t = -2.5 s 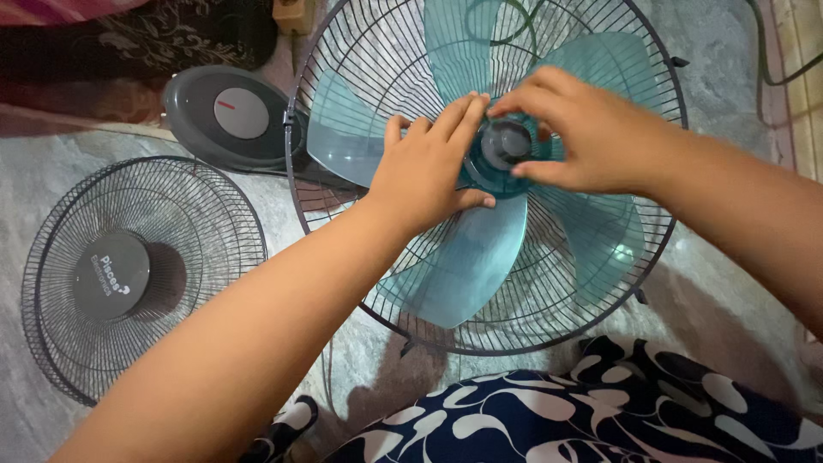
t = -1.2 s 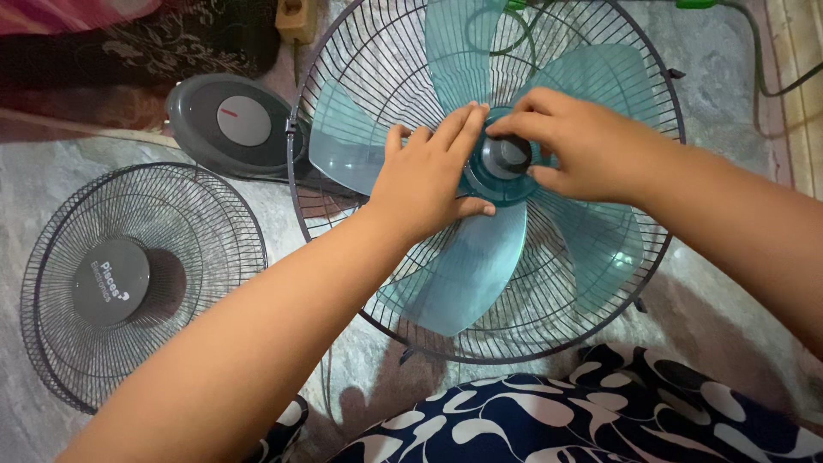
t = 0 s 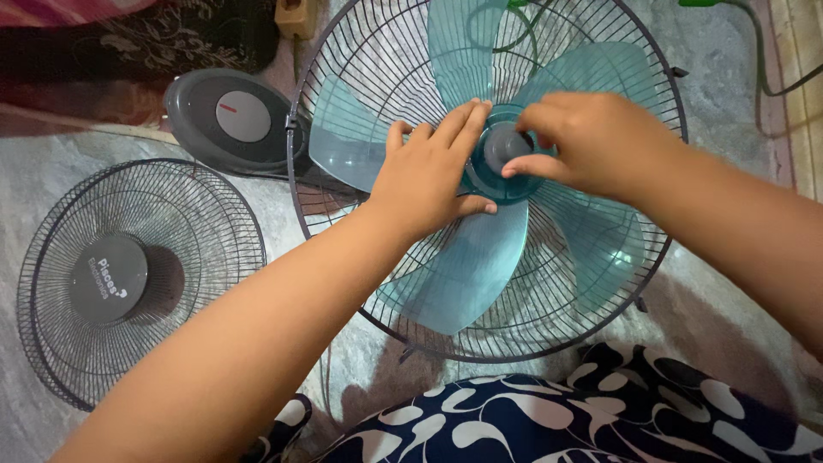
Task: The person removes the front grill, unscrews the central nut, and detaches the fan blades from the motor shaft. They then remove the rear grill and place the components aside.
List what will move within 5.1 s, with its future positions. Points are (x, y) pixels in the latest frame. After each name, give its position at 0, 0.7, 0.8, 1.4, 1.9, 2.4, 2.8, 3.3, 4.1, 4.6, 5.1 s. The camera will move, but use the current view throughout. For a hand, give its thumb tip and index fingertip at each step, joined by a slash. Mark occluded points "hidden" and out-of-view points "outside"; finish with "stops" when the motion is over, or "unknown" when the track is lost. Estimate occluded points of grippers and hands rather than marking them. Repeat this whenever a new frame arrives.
left hand: (488, 221)/(485, 102) (487, 220)/(485, 102) (486, 220)/(483, 102) (487, 221)/(484, 103) (486, 221)/(484, 100) (483, 220)/(482, 100) (484, 219)/(480, 99) (485, 219)/(480, 98) (485, 215)/(482, 96) (486, 214)/(483, 97) (497, 185)/(483, 93)
right hand: (511, 175)/(528, 133) (527, 170)/(511, 130) (514, 170)/(524, 129) (530, 172)/(511, 133) (528, 185)/(513, 114) (513, 178)/(524, 132) (530, 184)/(499, 134) (519, 173)/(517, 131) (516, 178)/(548, 124) (522, 170)/(523, 127) (526, 183)/(519, 113)

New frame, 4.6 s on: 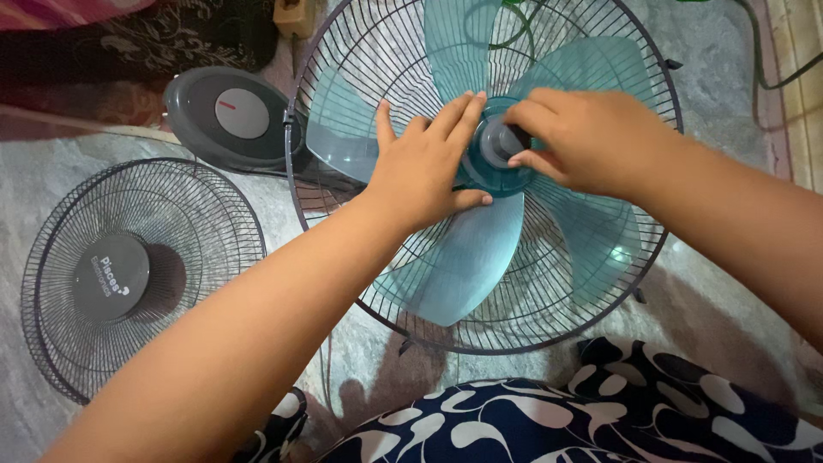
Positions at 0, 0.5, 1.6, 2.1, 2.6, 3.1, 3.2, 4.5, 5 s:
grey plastic blade nut: (504, 140) (510, 138) (510, 129) (513, 121) (517, 115) (516, 121) (516, 121) (515, 127) (433, 125)
translucent teal fan blades: (502, 148) (507, 146) (505, 140) (509, 136) (510, 129) (505, 122) (505, 122) (522, 133) (522, 133)
left hand: (482, 211)/(478, 94) (492, 182)/(478, 91) (486, 178)/(481, 92) (482, 174)/(483, 94) (480, 175)/(486, 102) (476, 173)/(486, 104) (475, 175)/(486, 103) (499, 169)/(500, 101) (423, 170)/(413, 104)
right hand: (517, 167)/(517, 124) (521, 180)/(513, 110) (528, 151)/(511, 110) (515, 142)/(542, 109) (520, 135)/(541, 92) (518, 143)/(536, 100) (518, 144)/(533, 100) (519, 153)/(533, 109) (440, 153)/(442, 100)

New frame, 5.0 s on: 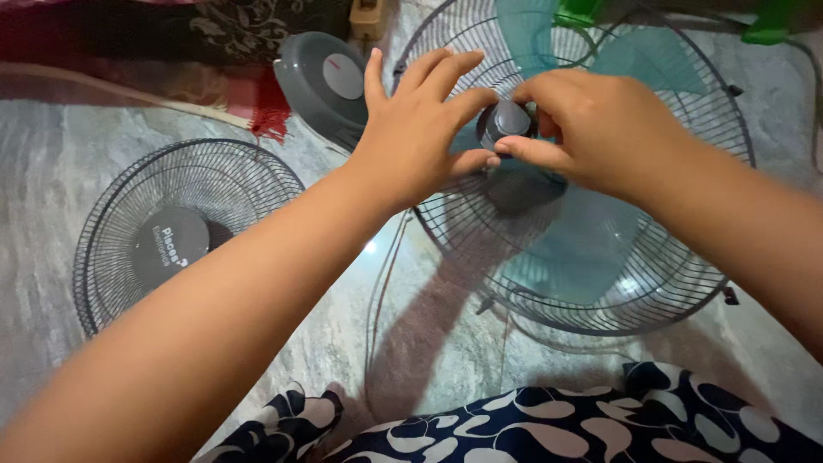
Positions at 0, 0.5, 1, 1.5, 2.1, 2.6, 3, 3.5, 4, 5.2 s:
grey plastic blade nut: (507, 125) (448, 123) (367, 138) (309, 161) (247, 175) (220, 189) (220, 190) (214, 189) (213, 187) hidden
left hand: (488, 168)/(491, 101) (436, 166)/(426, 103) (354, 186)/(336, 124) (301, 206)/(276, 146) (241, 214)/(213, 160) (209, 224)/(184, 176) (208, 223)/(185, 174) (201, 224)/(180, 176) (201, 227)/(176, 172) (231, 201)/(201, 139)
right hand: (510, 153)/(521, 101) (444, 150)/(455, 100) (364, 171)/(363, 130) (302, 190)/(299, 150) (229, 202)/(221, 159) (204, 210)/(191, 172) (199, 208)/(192, 172) (199, 207)/(192, 171) (205, 210)/(195, 166) (242, 199)/(226, 131)

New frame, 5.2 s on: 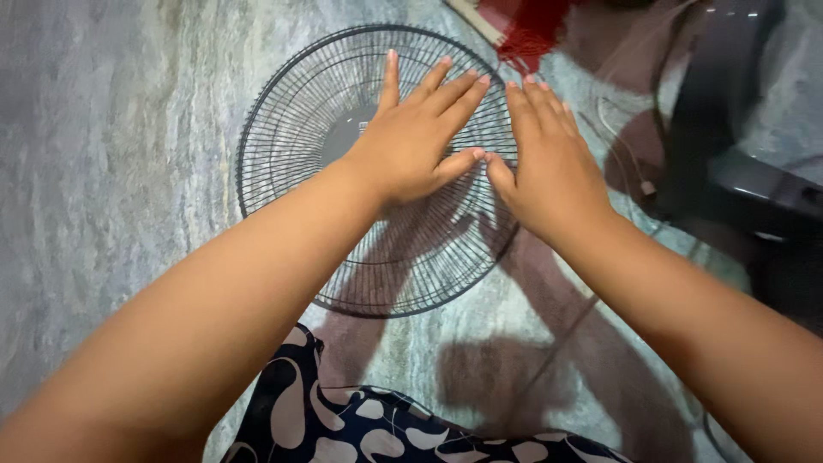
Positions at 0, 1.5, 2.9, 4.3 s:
left hand: (482, 158)/(484, 80) (708, 179)/(775, 53) (820, 271)/outside (795, 248)/outside
right hand: (490, 158)/(517, 82) (708, 196)/(821, 89) outside outside

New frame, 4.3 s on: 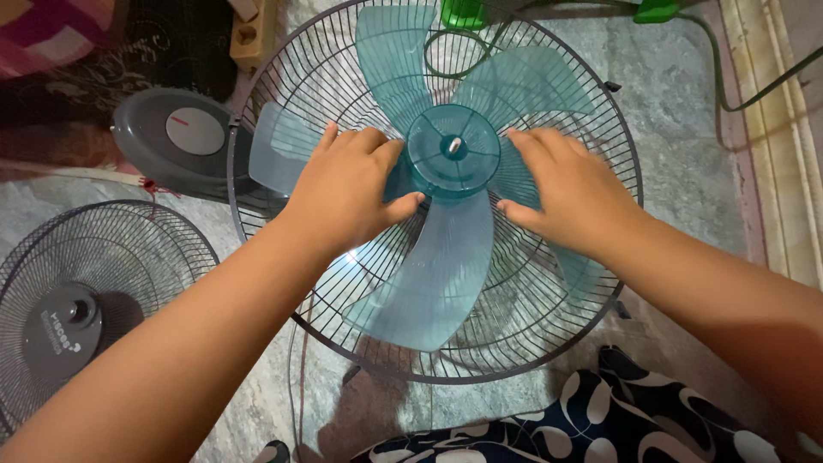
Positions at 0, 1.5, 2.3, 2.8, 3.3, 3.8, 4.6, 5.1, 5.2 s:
translucent teal fan blades: (453, 150) (456, 153) (464, 160) (469, 165) stops
left hand: (416, 204)/(397, 144) (413, 201)/(402, 143) (388, 233)/(408, 217) (392, 269)/(420, 212) (398, 274)/(436, 211) stops
right hand: (505, 212)/(513, 129) (510, 217)/(498, 132) (497, 216)/(461, 117) (499, 221)/(454, 124) stops

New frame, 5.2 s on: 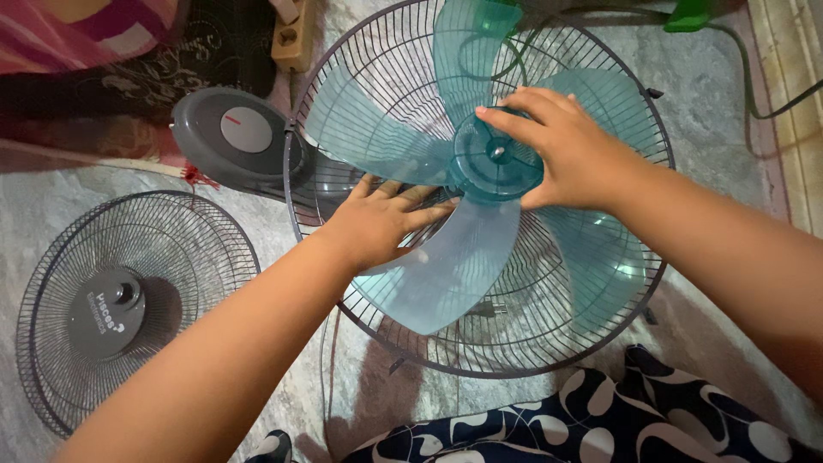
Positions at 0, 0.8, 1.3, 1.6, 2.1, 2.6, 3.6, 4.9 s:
translucent teal fan blades: (496, 154) (500, 155) (498, 152) (499, 152) (517, 138) (514, 142) (513, 141) (436, 160)
left hand: (421, 259)/(457, 205) (420, 259)/(457, 204) (418, 259)/(456, 204) (416, 261)/(456, 205) (415, 259)/(454, 201) (414, 254)/(448, 196) (475, 221)/(449, 221) (447, 276)/(381, 228)
right hand: (526, 205)/(479, 115) (526, 209)/(482, 116) (524, 202)/(482, 112) (529, 204)/(481, 113) (543, 193)/(500, 97) (534, 199)/(497, 100) (538, 203)/(500, 97) (470, 219)/(433, 110)

